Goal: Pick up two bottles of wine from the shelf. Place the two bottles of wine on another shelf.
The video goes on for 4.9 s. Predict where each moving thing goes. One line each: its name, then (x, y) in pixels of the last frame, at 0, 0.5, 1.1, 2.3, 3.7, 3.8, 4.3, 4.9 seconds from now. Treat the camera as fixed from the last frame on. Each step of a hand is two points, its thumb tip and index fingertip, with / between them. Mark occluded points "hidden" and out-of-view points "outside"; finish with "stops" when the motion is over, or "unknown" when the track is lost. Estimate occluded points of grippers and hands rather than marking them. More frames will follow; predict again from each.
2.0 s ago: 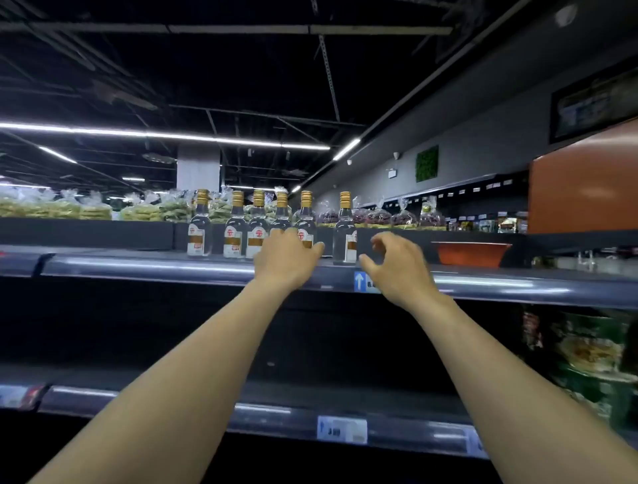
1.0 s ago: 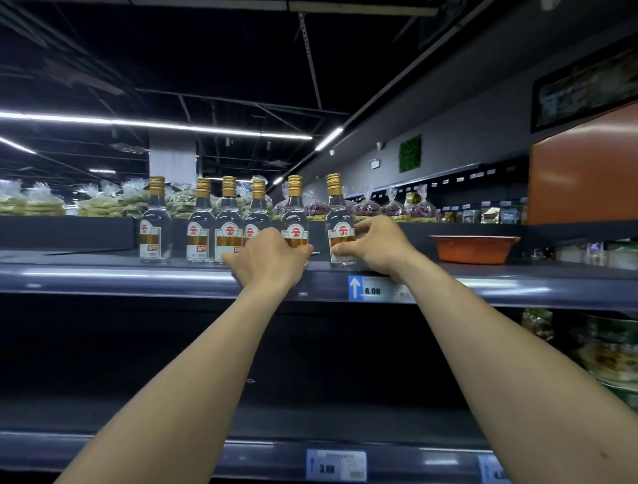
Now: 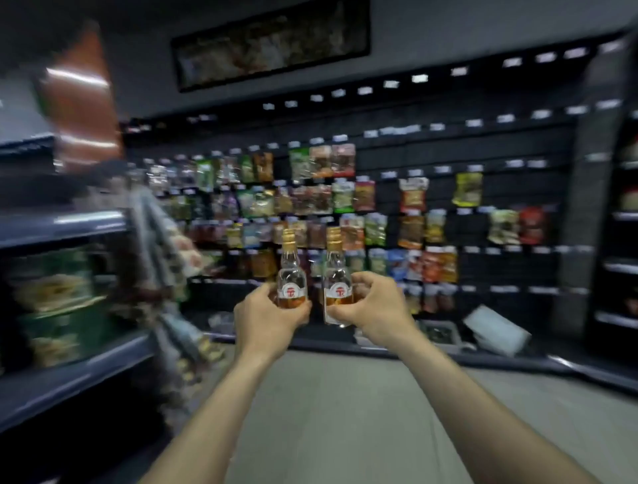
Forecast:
small clear gold-capped liquor bottle: (291, 279) (505, 314) outside outside outside stops
small clear gold-capped liquor bottle: (337, 279) (556, 329) outside outside outside outside outside outside
left hand: (312, 303)/(294, 299) (518, 334)/(501, 327) outside outside outside outside stops
right hand: (324, 315)/(337, 292) (542, 352)/(554, 338) outside outside outside outside outside outside

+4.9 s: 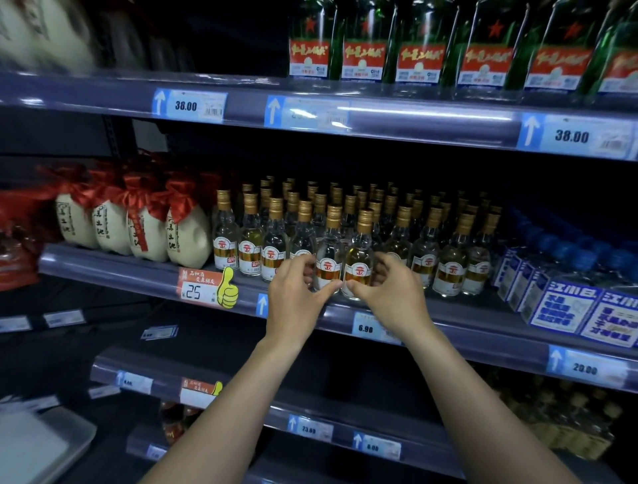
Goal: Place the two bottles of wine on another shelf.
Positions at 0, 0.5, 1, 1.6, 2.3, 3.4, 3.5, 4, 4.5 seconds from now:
left hand: (342, 283)/(316, 260) (285, 385)/(273, 361) outside unknown
right hand: (345, 283)/(359, 260) (323, 380)/(333, 350) outside unknown

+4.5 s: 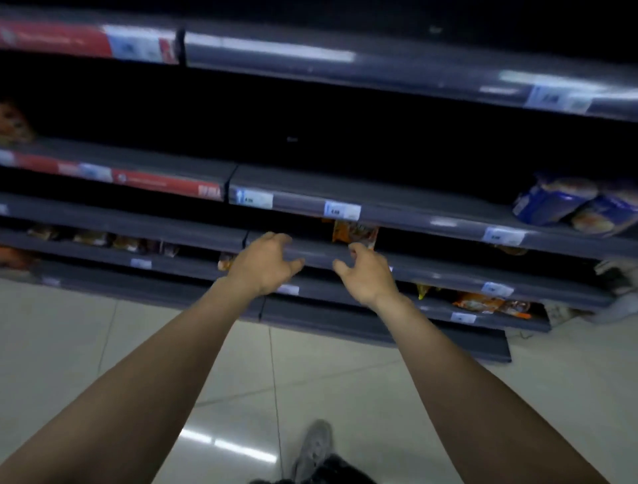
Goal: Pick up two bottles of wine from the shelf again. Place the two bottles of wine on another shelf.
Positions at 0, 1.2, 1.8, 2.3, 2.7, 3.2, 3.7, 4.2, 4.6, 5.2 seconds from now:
left hand: (304, 260)/(287, 236) outside outside outside outside outside outside outside outside unknown
right hand: (334, 260)/(349, 246) outside outside outside outside outside outside outside outside unknown

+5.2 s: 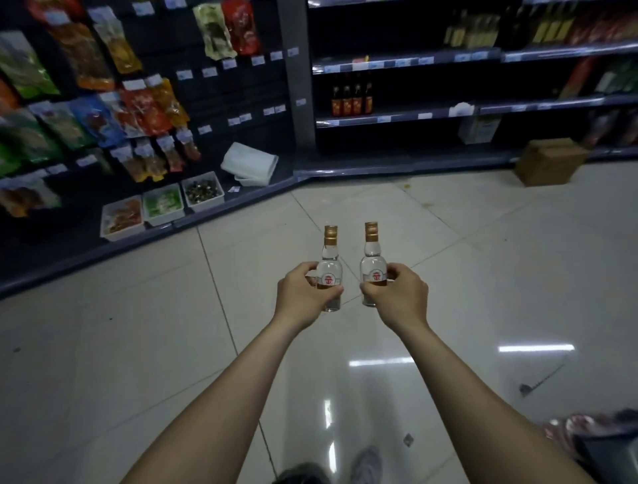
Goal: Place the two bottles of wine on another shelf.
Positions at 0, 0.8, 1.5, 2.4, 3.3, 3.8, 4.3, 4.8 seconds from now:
small clear gold-capped liquor bottle: (330, 270) (441, 108) (463, 40) outside outside outside outside outside
small clear gold-capped liquor bottle: (373, 266) (465, 109) (484, 33) outside outside outside stops
left hand: (343, 288)/(323, 266) (448, 119)/(436, 109) (469, 48)/(458, 43) outside outside outside outside outside
right hand: (360, 285)/(373, 273) (453, 127)/(462, 118) (475, 49)/(481, 42) outside outside outside outside outside

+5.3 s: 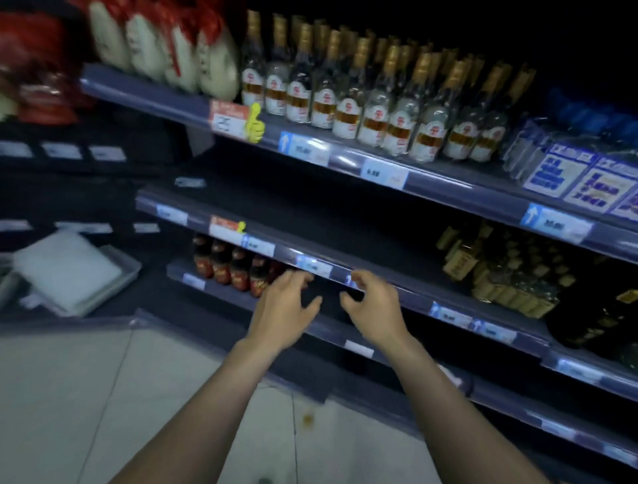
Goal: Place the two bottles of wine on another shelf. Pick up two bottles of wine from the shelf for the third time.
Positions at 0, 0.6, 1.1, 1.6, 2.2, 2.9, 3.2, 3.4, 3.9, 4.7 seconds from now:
left hand: (319, 298)/(311, 279) outside unknown
right hand: (342, 296)/(352, 278) outside unknown

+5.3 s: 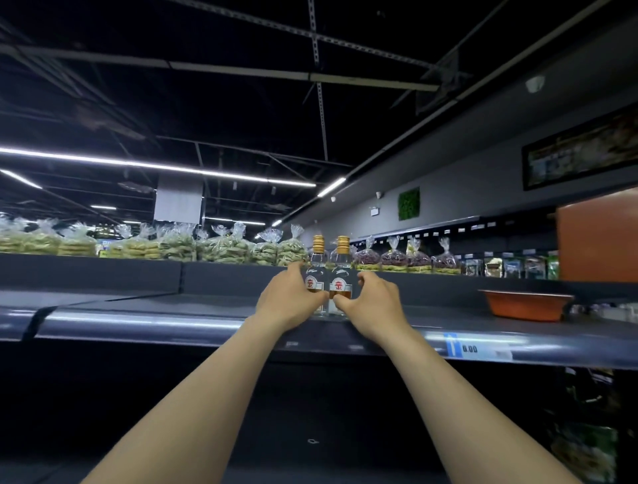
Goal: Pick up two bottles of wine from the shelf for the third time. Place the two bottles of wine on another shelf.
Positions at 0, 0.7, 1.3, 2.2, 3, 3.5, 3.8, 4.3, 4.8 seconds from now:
small clear gold-capped liquor bottle: (317, 277) (326, 270) outside hidden hidden hidden hidden hidden hidden
small clear gold-capped liquor bottle: (342, 278) (358, 266) outside hidden hidden hidden hidden hidden hidden
left hand: (329, 291)/(304, 262) (331, 290)/(316, 273) outside unknown
right hand: (333, 293)/(360, 276) (342, 286)/(359, 279) outside unknown

